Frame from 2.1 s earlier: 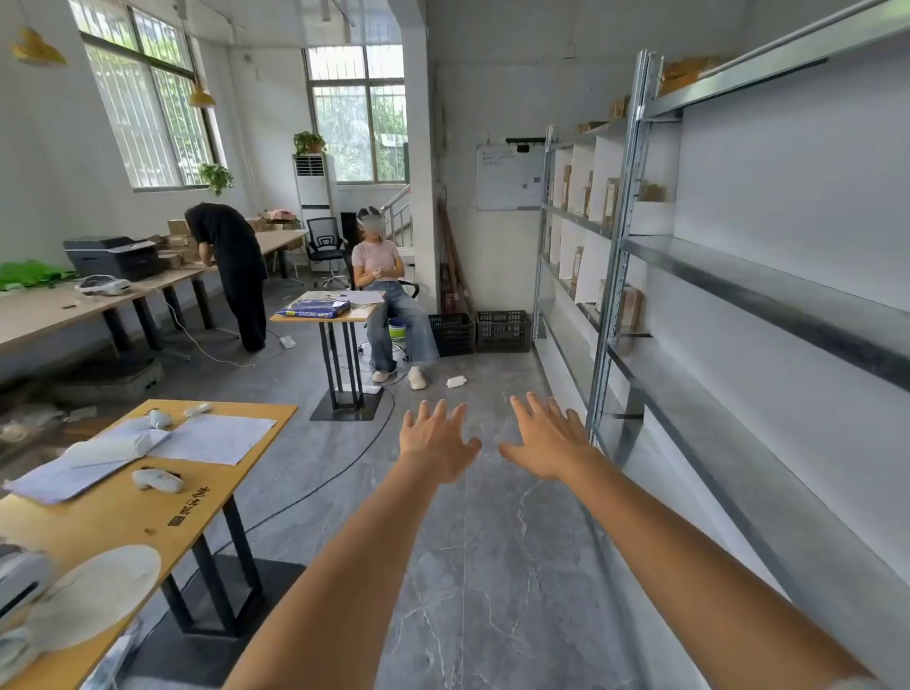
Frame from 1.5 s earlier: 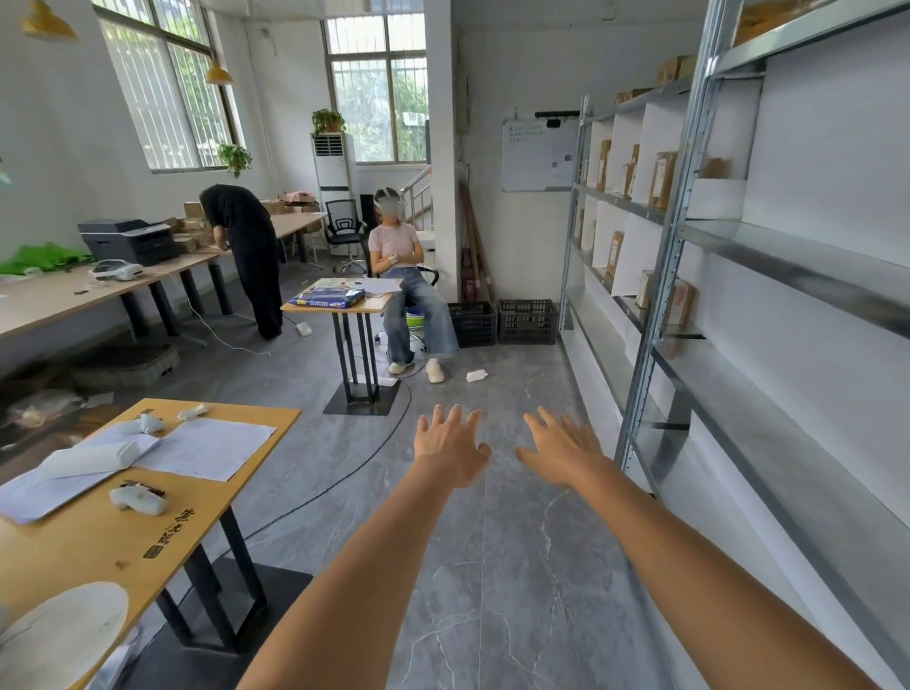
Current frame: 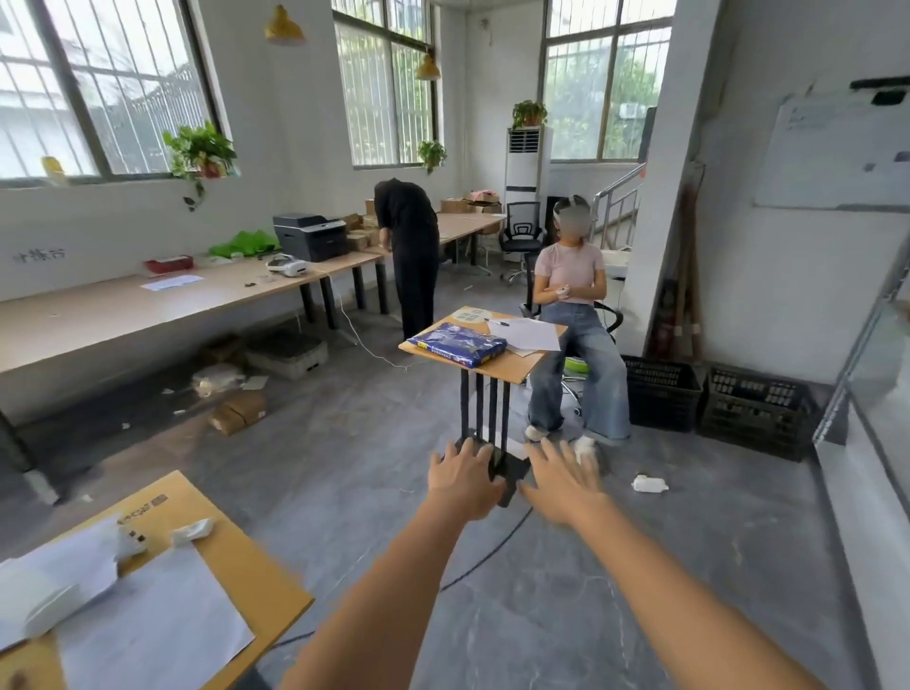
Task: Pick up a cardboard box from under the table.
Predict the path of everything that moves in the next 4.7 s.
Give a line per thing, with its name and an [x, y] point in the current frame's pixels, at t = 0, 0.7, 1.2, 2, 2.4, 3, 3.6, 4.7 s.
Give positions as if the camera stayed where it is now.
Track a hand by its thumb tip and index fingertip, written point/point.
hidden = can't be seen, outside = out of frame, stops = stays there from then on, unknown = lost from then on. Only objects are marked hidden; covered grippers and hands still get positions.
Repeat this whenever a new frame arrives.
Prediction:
left hand: [500, 473]/[488, 447] [434, 370]/[418, 359] [370, 325]/[357, 320] [295, 299]/[283, 299] [254, 297]/[244, 298] [221, 289]/[211, 291] [196, 292]/[188, 295] [217, 397]/[209, 403]
right hand: [517, 477]/[529, 436] [447, 373]/[447, 355] [385, 326]/[382, 316] [308, 297]/[303, 293] [268, 298]/[264, 295] [230, 291]/[227, 289] [205, 294]/[203, 294] [220, 400]/[223, 401]

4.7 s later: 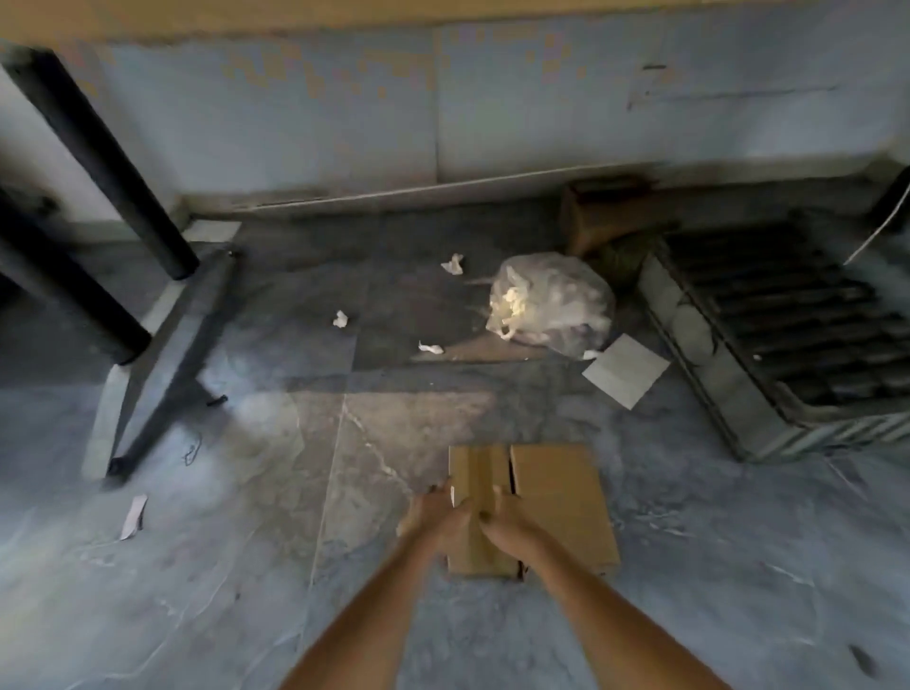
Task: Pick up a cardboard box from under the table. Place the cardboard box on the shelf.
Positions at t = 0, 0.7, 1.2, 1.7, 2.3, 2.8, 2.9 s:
narrow taped cardboard box with pink note: [481, 509] [475, 512] [469, 486] [857, 595] hidden hidden hidden
left hand: [469, 498]/[446, 475] [460, 491]/[454, 496] [467, 461]/[437, 475] unknown
right hand: [472, 511]/[489, 489] [479, 499]/[502, 481] [529, 457]/[505, 421] unknown

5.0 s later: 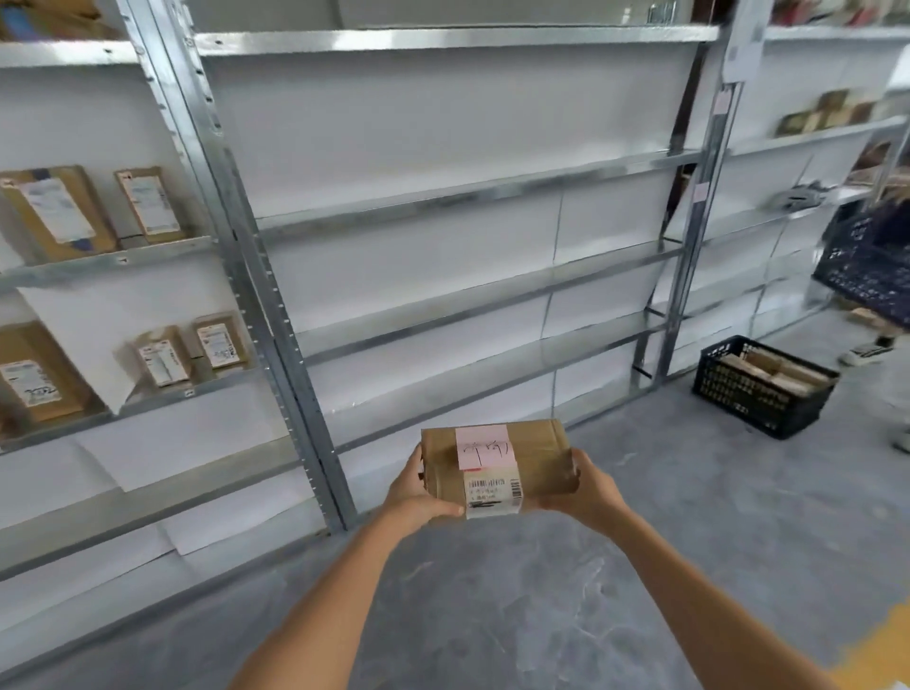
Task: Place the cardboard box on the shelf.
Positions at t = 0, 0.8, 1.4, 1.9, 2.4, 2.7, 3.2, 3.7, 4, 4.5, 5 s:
narrow taped cardboard box with pink note: [498, 467] [651, 345] [713, 301] [736, 259] [707, 191] [675, 158] [630, 167] [631, 163] [621, 160] stops
left hand: [467, 515]/[428, 440] [620, 324]/[614, 303] [703, 273]/[687, 263] [734, 232]/[719, 225] [719, 171]/[705, 163] [706, 139]/[691, 133] [662, 146]/[647, 142] [665, 148]/[649, 142] [691, 157]/[673, 145] [712, 195]/[688, 188] [680, 215]/[658, 214]
right hand: [531, 501]/[564, 452] [662, 340]/[696, 327] [731, 281]/[759, 275] [756, 241]/[777, 237] [743, 176]/[756, 167] [723, 143]/[730, 134] [684, 145]/[686, 139] [689, 146]/[692, 138] [706, 157]/[703, 145] [717, 191]/[702, 182] [683, 214]/[657, 202]

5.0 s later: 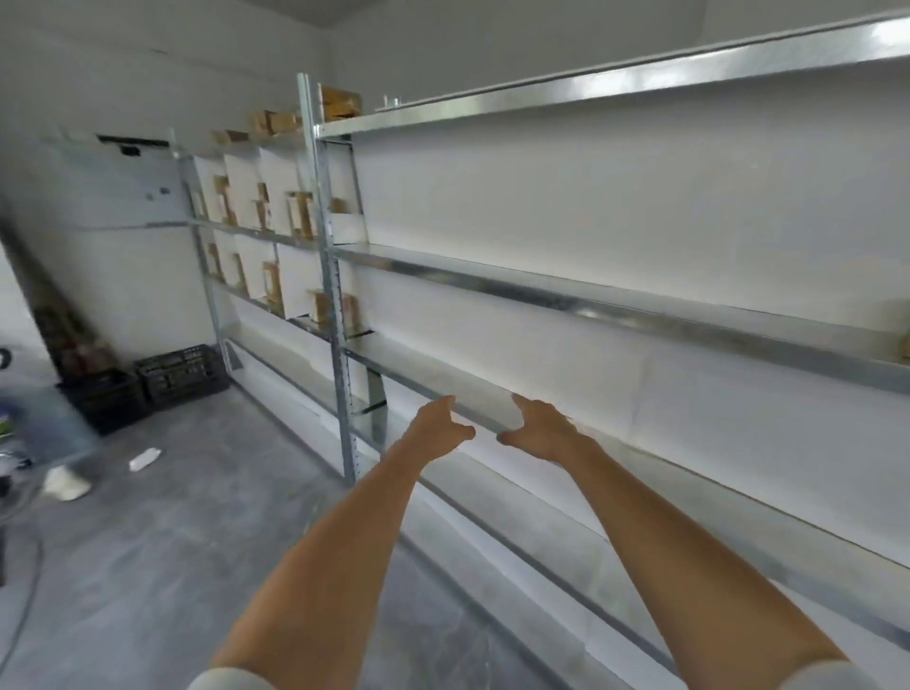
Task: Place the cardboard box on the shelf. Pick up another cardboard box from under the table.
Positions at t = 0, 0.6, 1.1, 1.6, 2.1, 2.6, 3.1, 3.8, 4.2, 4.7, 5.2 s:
left hand: [471, 429]/[453, 399] [201, 413]/[185, 386] [90, 396]/[78, 390] outside outside outside outside outside unknown
right hand: [497, 435]/[516, 392] [213, 413]/[234, 384] [110, 388]/[114, 374] outside outside outside outside outside outside unknown

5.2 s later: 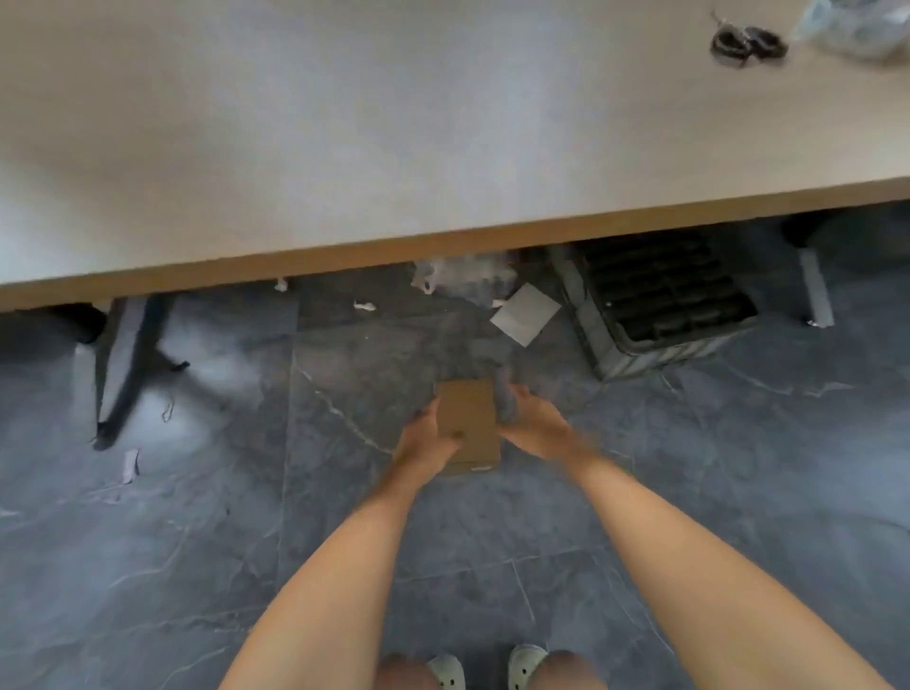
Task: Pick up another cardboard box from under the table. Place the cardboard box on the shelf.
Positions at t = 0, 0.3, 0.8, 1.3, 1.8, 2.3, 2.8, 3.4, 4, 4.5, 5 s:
wider cardboard box with pink note: [468, 424] [468, 424] [467, 424] [487, 414] [614, 408] outside hidden hidden hidden hidden hidden
left hand: [463, 435]/[436, 395] [452, 441]/[435, 409] [455, 430]/[440, 410] [472, 420]/[449, 399] [587, 387]/[537, 363] outside unknown
right hand: [488, 426]/[505, 382] [488, 436]/[500, 405] [475, 428]/[498, 403] [529, 411]/[530, 408] [737, 403]/[740, 379] unknown

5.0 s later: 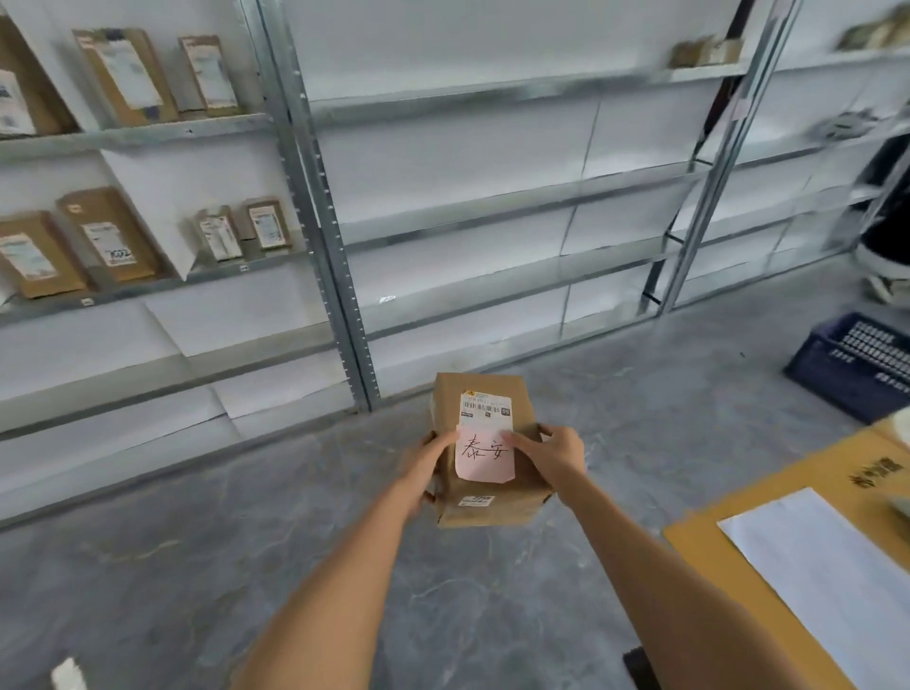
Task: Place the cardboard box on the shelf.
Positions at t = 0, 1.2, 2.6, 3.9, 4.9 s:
wider cardboard box with pink note: [486, 450] [633, 245] [767, 177] [763, 142] [688, 144]
left hand: [460, 431]/[461, 442] [618, 227]/[623, 236] [758, 156]/[746, 165] [757, 147]/[733, 146] [685, 153]/[669, 151]
right hand: [502, 433]/[518, 435] [647, 236]/[670, 238] [781, 174]/[794, 176] [778, 147]/[784, 136] [708, 147]/[699, 141]

